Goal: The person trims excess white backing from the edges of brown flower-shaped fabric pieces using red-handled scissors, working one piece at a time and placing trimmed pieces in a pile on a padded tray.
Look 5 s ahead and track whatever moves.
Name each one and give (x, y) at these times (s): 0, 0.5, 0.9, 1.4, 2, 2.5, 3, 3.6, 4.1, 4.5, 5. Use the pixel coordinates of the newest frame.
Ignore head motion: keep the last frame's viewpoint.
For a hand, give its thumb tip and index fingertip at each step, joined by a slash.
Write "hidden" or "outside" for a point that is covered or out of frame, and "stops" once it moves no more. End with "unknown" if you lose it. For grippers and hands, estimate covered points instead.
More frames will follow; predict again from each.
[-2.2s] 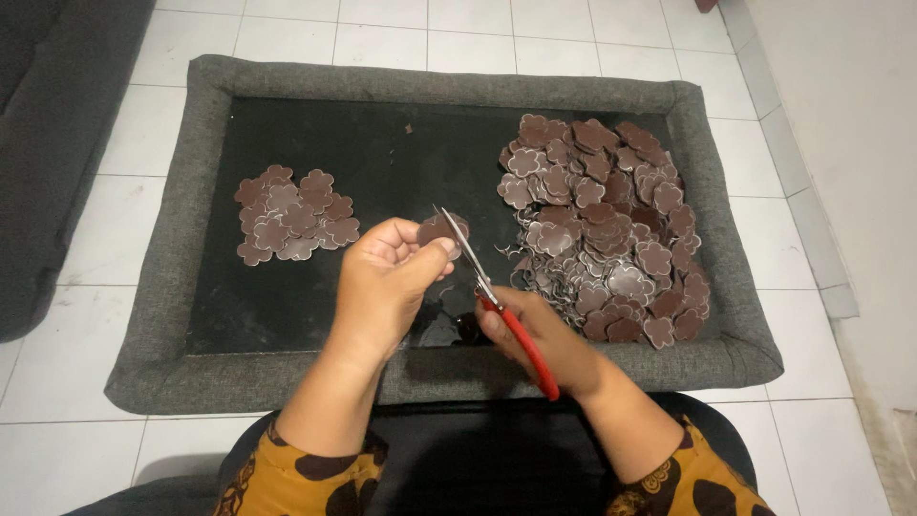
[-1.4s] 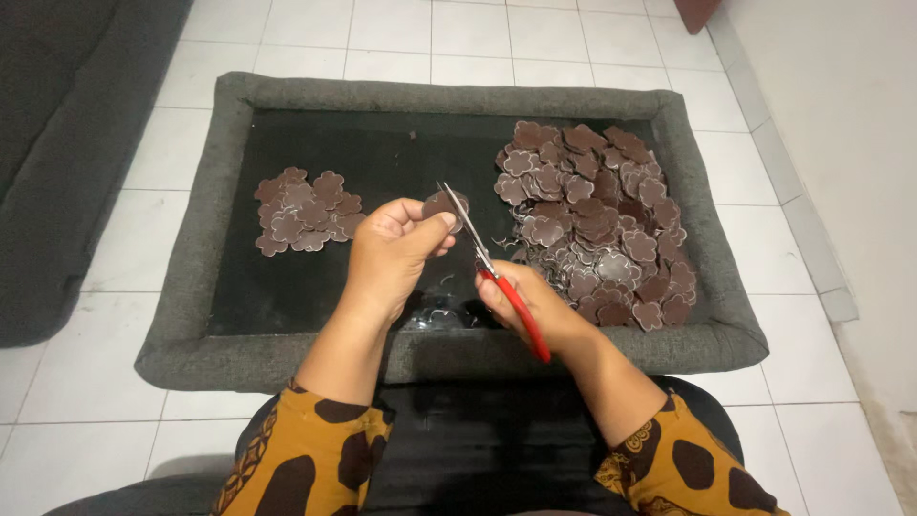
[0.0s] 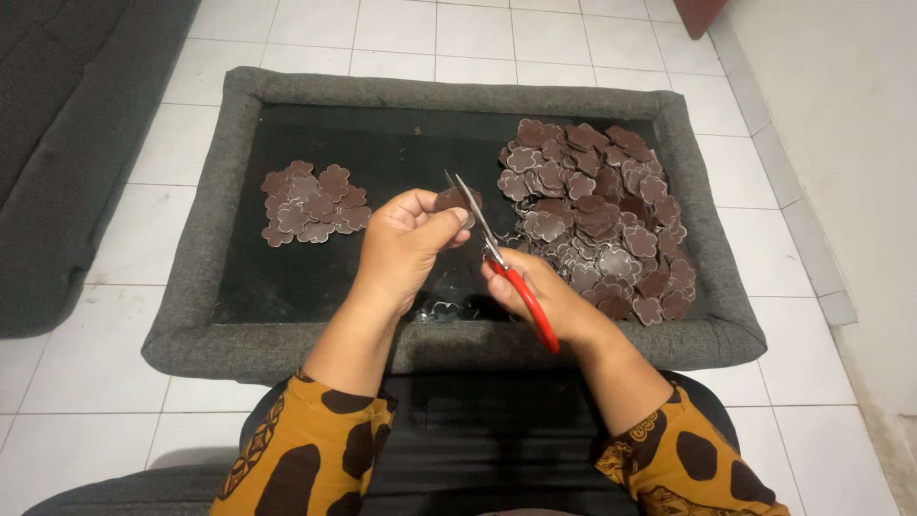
red-handled scissors: (499, 261) (498, 263) (502, 269) (501, 271) (501, 271) (501, 268) (504, 271) (507, 274) (511, 274) stops
brown flower-shaped fabric piece: (456, 206) (457, 208) (461, 216) (461, 216) (458, 214) (455, 210) (460, 215) (470, 222) (473, 224) (472, 220) (467, 219)
left hand: (459, 213)/(457, 209) (460, 217)/(456, 213) (469, 222)/(465, 219) (468, 220)/(466, 218) (465, 219)/(459, 217) (463, 216)/(457, 213) (467, 221)/(461, 218) (476, 229)/(470, 227) (475, 228)/(475, 224) (478, 228)/(473, 222) (474, 226)/(468, 220)
right hand: (489, 282)/(499, 290) (487, 283)/(498, 292) (496, 300)/(494, 295) (497, 299)/(488, 296) (499, 303)/(493, 299) (498, 290)/(498, 297) (499, 297)/(502, 298) (504, 307)/(489, 293) (515, 304)/(495, 298) (519, 308)/(499, 302) (514, 299)/(507, 303)

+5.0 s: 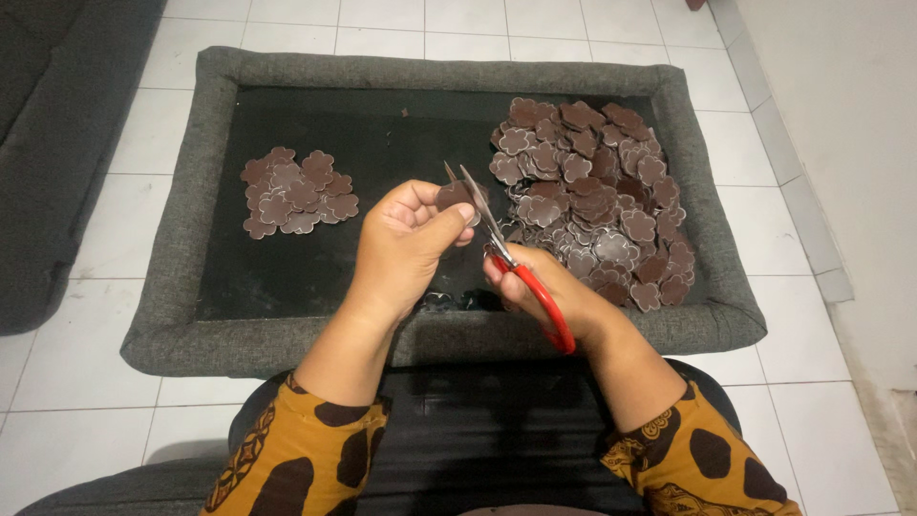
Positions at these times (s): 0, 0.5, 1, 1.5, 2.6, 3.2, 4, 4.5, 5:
brown flower-shaped fabric piece: (457, 201) (457, 199) (470, 212) (483, 219) (476, 214) (469, 219) (458, 222) stops
left hand: (464, 208)/(458, 202) (464, 208)/(458, 201) (468, 215)/(468, 209) (480, 220)/(471, 223) (468, 210)/(468, 206) (464, 209)/(466, 208) (457, 213)/(460, 211) (460, 212)/(459, 219) (461, 213)/(460, 220)
right hand: (506, 284)/(500, 289) (502, 287)/(502, 288) (511, 286)/(490, 286) (501, 279)/(488, 274) (499, 272)/(498, 281) (493, 272)/(495, 286) (492, 272)/(494, 286) (489, 290)/(486, 291) (490, 282)/(492, 292)

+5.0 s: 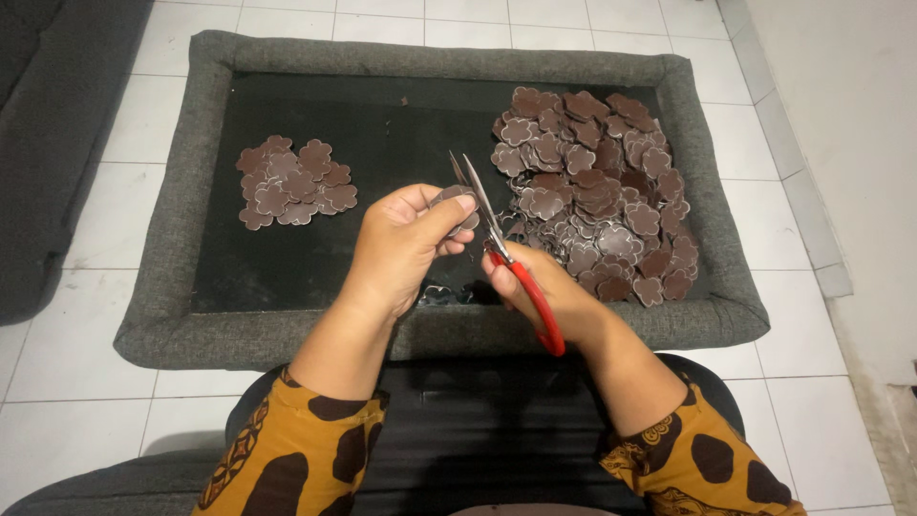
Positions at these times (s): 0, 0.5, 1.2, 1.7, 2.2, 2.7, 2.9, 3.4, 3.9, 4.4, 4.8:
brown flower-shaped fabric piece: (457, 209) (460, 209) (460, 207) (455, 209) (452, 208) (457, 209) (454, 209) (449, 207) (449, 206) (461, 191) (461, 192)
left hand: (464, 201)/(463, 208) (466, 200)/(466, 208) (465, 200)/(467, 206) (464, 199)/(466, 207) (462, 199)/(464, 204) (468, 208)/(471, 210) (467, 207)/(468, 211) (464, 206)/(465, 213) (461, 206)/(463, 210) (470, 197)/(476, 194) (472, 197)/(478, 195)

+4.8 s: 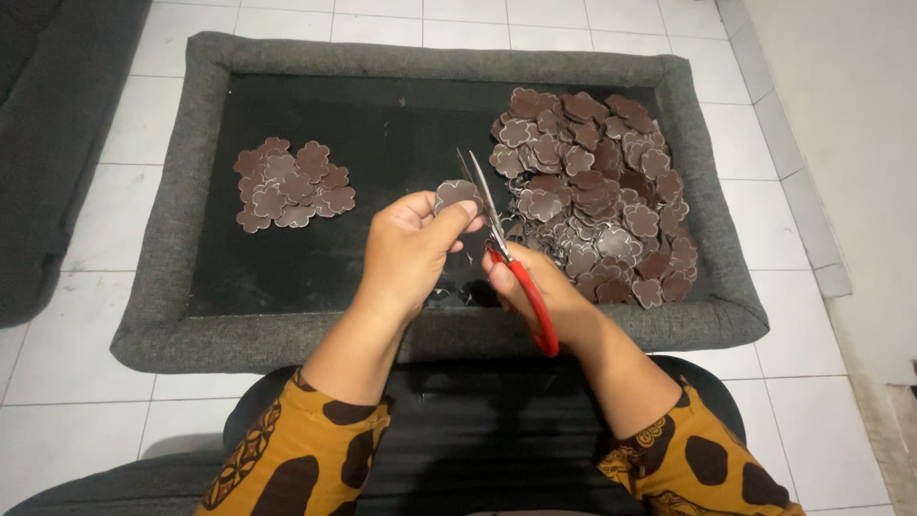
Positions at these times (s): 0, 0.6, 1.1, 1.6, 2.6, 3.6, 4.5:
left hand: (469, 207)/(475, 204) (462, 202)/(464, 199) (463, 204)/(465, 207) (462, 205)/(466, 207) (458, 217)/(458, 221) (462, 218)/(462, 225) (468, 216)/(463, 210)
right hand: (493, 272)/(490, 281) (489, 267)/(492, 284) (489, 272)/(492, 285) (492, 272)/(492, 283) (487, 287)/(495, 291) (490, 285)/(495, 291) (495, 291)/(488, 288)

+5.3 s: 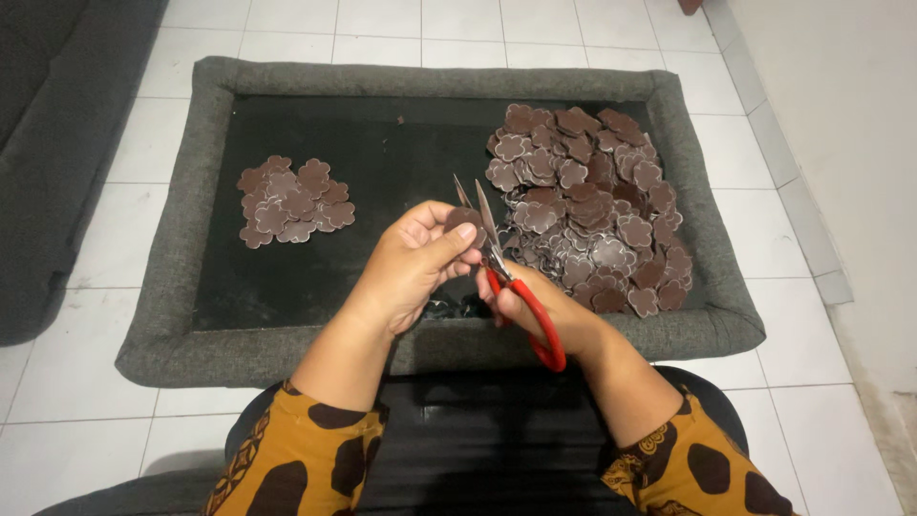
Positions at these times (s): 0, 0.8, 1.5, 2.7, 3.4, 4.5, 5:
brown flower-shaped fabric piece: (464, 226) (459, 222) (457, 221) (488, 238) (476, 237) (468, 241) (462, 236)
left hand: (468, 228)/(468, 224) (470, 231)/(466, 221) (468, 229)/(462, 220) (488, 240)/(479, 242) (475, 236)/(467, 237) (469, 230)/(474, 232) (466, 225)/(471, 228)
right hand: (503, 299)/(483, 300) (494, 304)/(490, 299) (489, 293)/(496, 300) (507, 291)/(489, 293) (500, 287)/(504, 297) (493, 292)/(494, 301) (494, 283)/(493, 299)

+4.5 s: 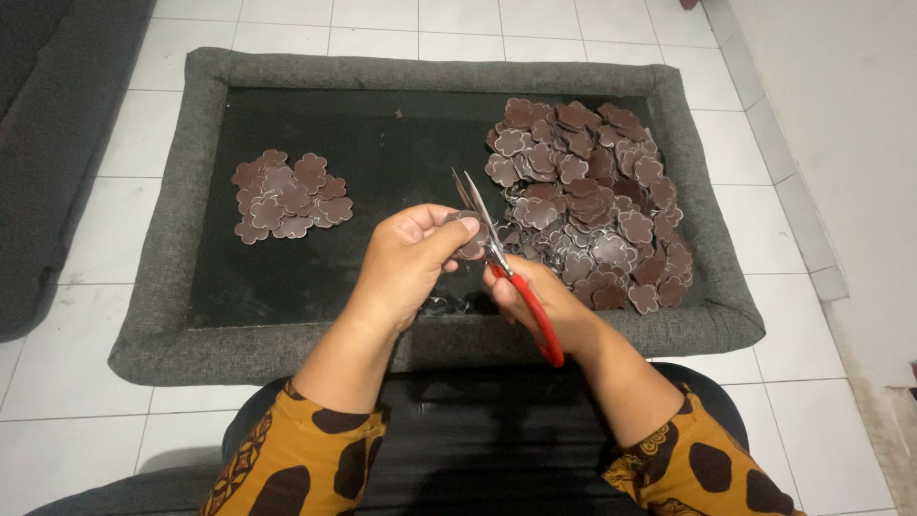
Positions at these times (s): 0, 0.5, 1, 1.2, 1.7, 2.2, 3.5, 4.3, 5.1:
brown flower-shaped fabric piece: (468, 235) (461, 230) (455, 219) (451, 212) (449, 220) (445, 220) (449, 221) (449, 222) (458, 229)
left hand: (469, 223)/(474, 226) (466, 219)/(471, 222) (468, 226)/(470, 218) (464, 224)/(466, 211) (459, 225)/(465, 228) (458, 228)/(464, 232) (460, 229)/(456, 236) (457, 231)/(454, 238) (466, 236)/(467, 240)
right hand: (494, 286)/(494, 296) (495, 278)/(493, 294) (498, 267)/(489, 277) (501, 272)/(489, 282) (493, 296)/(487, 300) (489, 290)/(491, 302) (490, 295)/(498, 302) (493, 297)/(500, 302) (493, 303)/(498, 307)

